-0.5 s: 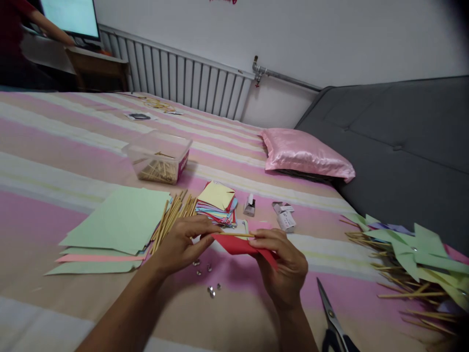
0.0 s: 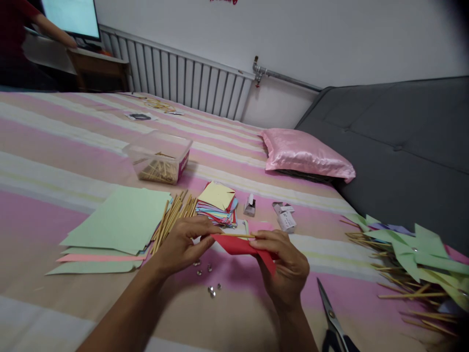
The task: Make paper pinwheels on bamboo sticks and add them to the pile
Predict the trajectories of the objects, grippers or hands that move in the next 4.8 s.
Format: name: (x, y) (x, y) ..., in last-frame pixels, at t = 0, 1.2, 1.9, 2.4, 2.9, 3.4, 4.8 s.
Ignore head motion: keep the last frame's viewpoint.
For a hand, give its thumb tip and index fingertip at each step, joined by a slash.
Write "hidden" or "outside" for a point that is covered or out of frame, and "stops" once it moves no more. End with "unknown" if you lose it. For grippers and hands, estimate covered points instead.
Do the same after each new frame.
red paper pinwheel on a bamboo stick: (241, 244) (246, 220) (269, 224) (269, 214) (262, 203) (262, 205) (260, 210)
left hand: (216, 235)/(227, 236) (225, 232)/(230, 233) (254, 249)/(252, 247) (243, 238)/(242, 241) (240, 233)/(240, 233) (240, 233)/(240, 235) (232, 231)/(234, 236)
right hand: (253, 247)/(252, 245) (276, 230)/(274, 216) (268, 224)/(265, 226) (278, 219)/(275, 215) (262, 223)/(259, 225) (288, 220)/(281, 216) (270, 225)/(271, 219)

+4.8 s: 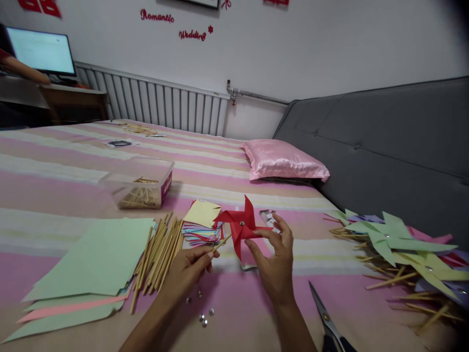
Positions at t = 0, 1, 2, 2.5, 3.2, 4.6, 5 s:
left hand: (216, 252)/(220, 256) (214, 253)/(218, 258) (213, 250)/(217, 256) (206, 253)/(213, 260) (209, 255)/(215, 263) stops
right hand: (252, 239)/(252, 233) (248, 241)/(249, 235) (239, 247)/(243, 240) (255, 241)/(253, 232) (243, 243)/(241, 240) (245, 244)/(245, 240) (246, 243)/(244, 243)

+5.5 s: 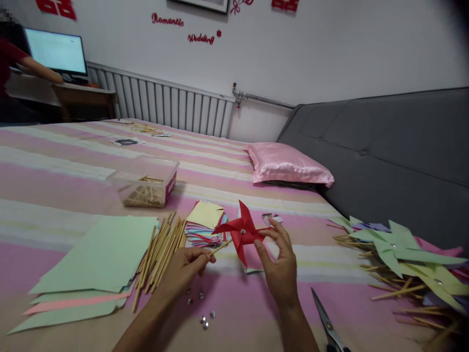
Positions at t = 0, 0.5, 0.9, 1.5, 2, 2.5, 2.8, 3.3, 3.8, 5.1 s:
red paper pinwheel on a bamboo stick: (243, 232) (257, 236) (259, 238) (257, 236) (241, 220) (244, 223) (241, 220) (252, 222) (251, 216) (239, 207)
left hand: (211, 256)/(216, 263) (223, 261)/(227, 268) (232, 271)/(232, 286) (236, 272)/(235, 287) (226, 258)/(229, 261) unknown
right hand: (258, 241)/(260, 234) (257, 238)/(255, 232) (261, 238)/(258, 231) (259, 237)/(257, 230) (253, 240)/(249, 244) (261, 237)/(260, 244) (246, 245)/(242, 241) (236, 248)/(234, 253) (237, 247)/(233, 250) (226, 260)/(222, 262)

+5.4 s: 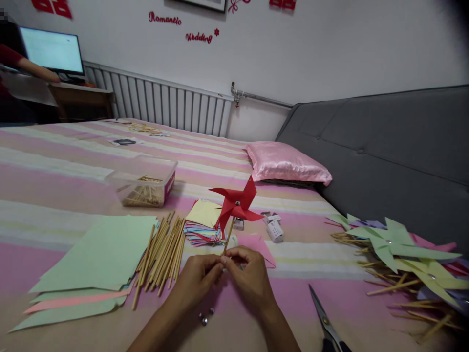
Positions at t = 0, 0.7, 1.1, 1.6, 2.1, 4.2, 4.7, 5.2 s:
red paper pinwheel on a bamboo stick: (237, 205) (237, 206) (237, 206) (236, 206) (236, 206) hidden outside outside

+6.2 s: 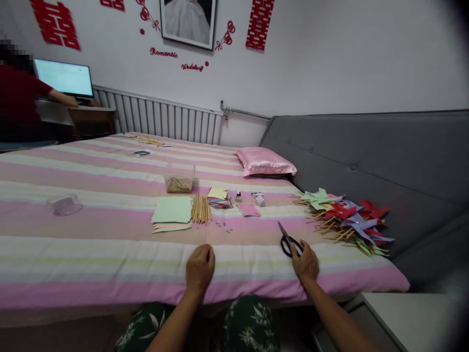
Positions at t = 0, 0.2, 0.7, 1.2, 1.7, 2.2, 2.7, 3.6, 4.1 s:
left hand: (212, 251)/(215, 249) (209, 247)/(212, 246) (199, 243)/(204, 246) (205, 244)/(207, 246) (214, 241)/(212, 247) (219, 229)/(217, 235) (222, 190)/(222, 192) (225, 196)/(225, 200) (226, 196)/(225, 200)
right hand: (292, 244)/(301, 240) (293, 244)/(301, 242) (295, 246)/(301, 245) (301, 245)/(303, 243) (301, 244)/(301, 241) (289, 216)/(294, 212) (241, 203)/(246, 203) (242, 208)/(245, 204) (249, 208)/(248, 204)

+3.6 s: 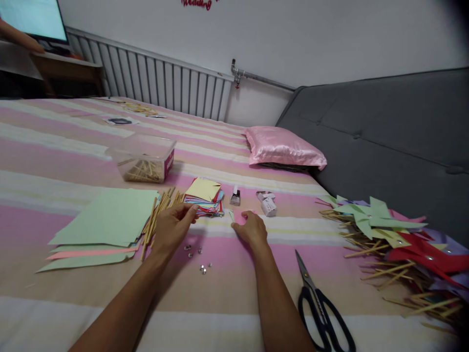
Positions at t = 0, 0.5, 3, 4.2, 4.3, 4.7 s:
pink paper square with diagonal cuts: (241, 217) (242, 218) (246, 216) (252, 190) (242, 193) (217, 225)
left hand: (198, 206)/(199, 213) (200, 207)/(200, 214) (246, 266)/(247, 229) (213, 194)/(232, 217) (209, 201)/(223, 212) (200, 207)/(219, 223)
right hand: (235, 223)/(242, 214) (246, 224)/(246, 215) (251, 215)/(251, 216) (277, 191)/(275, 187) (266, 192)/(265, 190) (235, 204)/(235, 203)

